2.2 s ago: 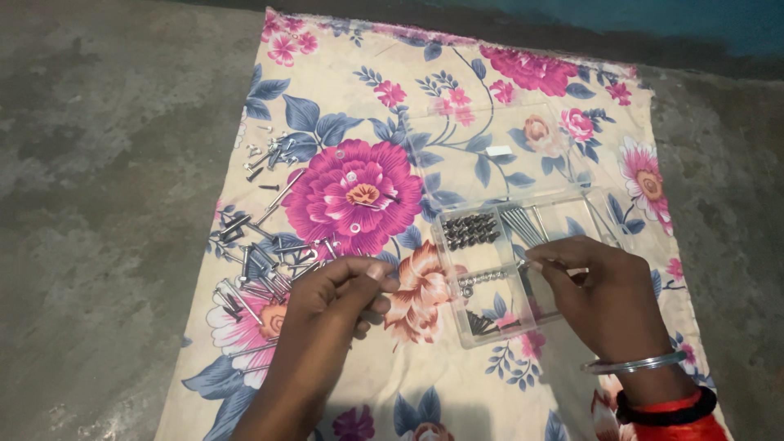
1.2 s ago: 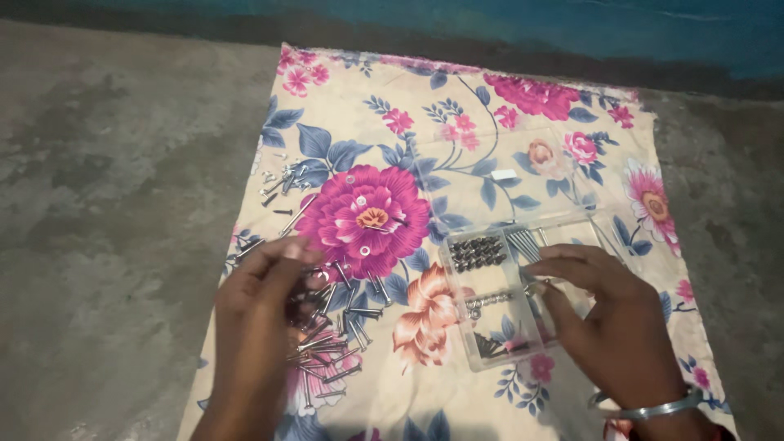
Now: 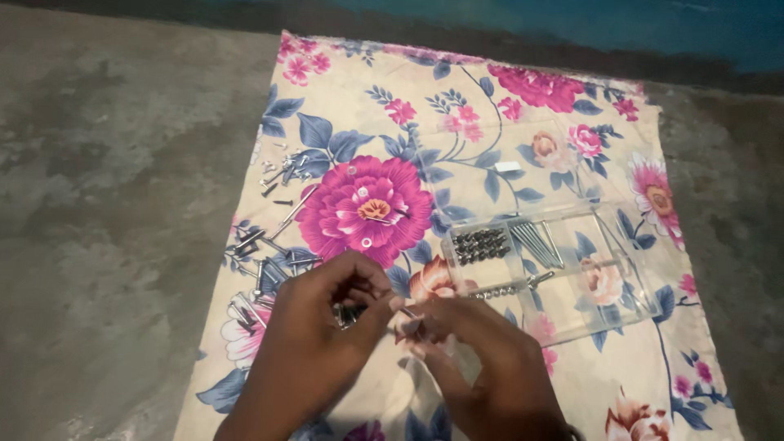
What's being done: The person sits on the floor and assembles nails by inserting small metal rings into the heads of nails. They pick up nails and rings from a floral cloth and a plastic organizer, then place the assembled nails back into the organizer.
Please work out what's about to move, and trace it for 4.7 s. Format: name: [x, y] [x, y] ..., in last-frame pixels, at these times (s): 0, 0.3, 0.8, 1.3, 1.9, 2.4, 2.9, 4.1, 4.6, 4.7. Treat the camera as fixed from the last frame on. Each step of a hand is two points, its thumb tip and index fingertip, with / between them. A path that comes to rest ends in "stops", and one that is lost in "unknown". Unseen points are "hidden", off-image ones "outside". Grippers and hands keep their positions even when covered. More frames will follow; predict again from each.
short silver nail: [405, 312] [423, 329] [444, 308] [455, 298] [445, 292] [451, 297] [479, 285] [557, 279] stops
left hand: [395, 302]/[384, 294] [418, 303]/[413, 311] [427, 305]/[427, 310] [422, 298]/[435, 287] [429, 302]/[443, 292] [420, 299]/[427, 319] [409, 285]/[424, 317] [397, 287]/[403, 311] stops
right hand: [414, 350]/[416, 304] [438, 330]/[428, 308] [452, 311]/[445, 295] [464, 298]/[457, 287] [452, 306]/[438, 308] [459, 309]/[450, 295] [496, 289]/[488, 283] [563, 286]/[568, 262] [566, 287]/[567, 266] [564, 285]/[566, 268]

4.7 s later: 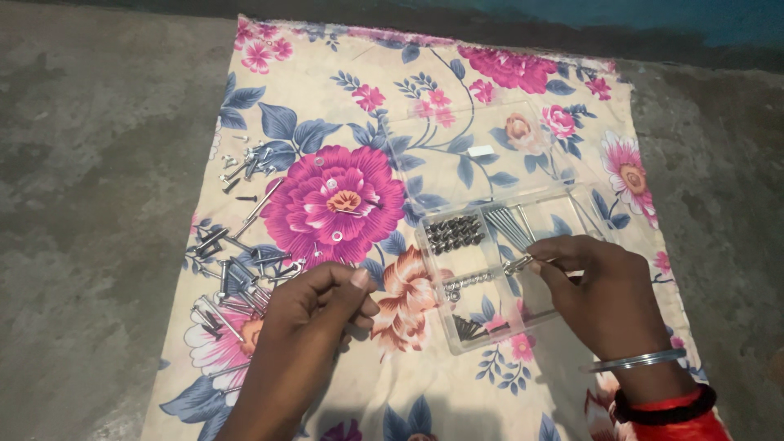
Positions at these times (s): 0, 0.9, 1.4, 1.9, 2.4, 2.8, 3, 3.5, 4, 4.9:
short silver nail: [528, 262] [548, 258] [543, 252] stops
left hand: [362, 282]/[372, 300] [359, 281]/[367, 294] [299, 250]/[303, 254] [291, 280]/[269, 255] [361, 301]/[365, 268] [355, 303]/[352, 281] [347, 301]/[347, 289] [388, 301]/[393, 293] [404, 316]/[427, 295] [389, 292]/[394, 278]
right hand: [537, 267]/[538, 249] [563, 264]/[564, 244] [554, 259]/[563, 235] [383, 378]/[383, 364] [372, 387]/[374, 372] [382, 378]/[380, 369] [385, 377]/[385, 366] [417, 318]/[416, 283] [431, 310]/[416, 297] [430, 288]/[422, 271]

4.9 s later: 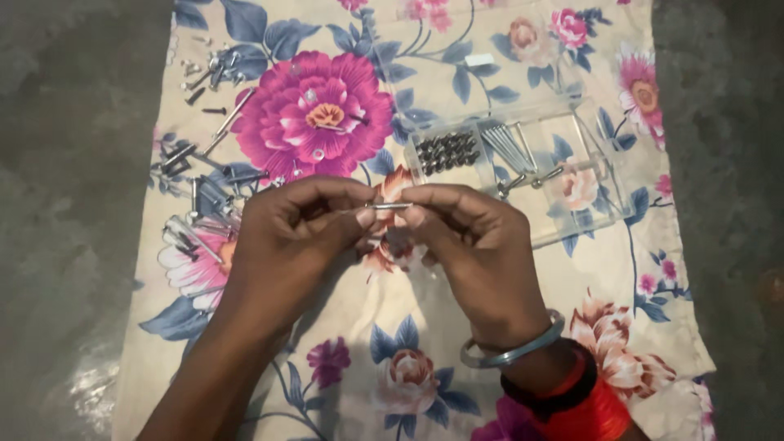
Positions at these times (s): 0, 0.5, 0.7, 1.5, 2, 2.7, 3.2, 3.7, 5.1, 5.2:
short silver nail: [391, 206] [395, 212] [394, 215] [388, 217] [547, 168] [538, 183] [543, 180] [555, 174] stops
left hand: [367, 217]/[374, 202] [378, 228]/[384, 214] [377, 227]/[382, 214] [373, 233]/[376, 215] [361, 217]/[364, 199] [361, 215]/[367, 201] [362, 215]/[367, 206] [358, 215]/[364, 206] [320, 200]/[242, 129] [331, 204]/[260, 131]
right hand: [414, 213]/[406, 195] [415, 213]/[406, 193] [410, 216]/[403, 200] [406, 217]/[402, 202] [567, 166]/[575, 151] [543, 186]/[547, 172] [538, 190]/[549, 166] [551, 182]/[562, 151] [403, 260]/[397, 239] [395, 265]/[389, 246]

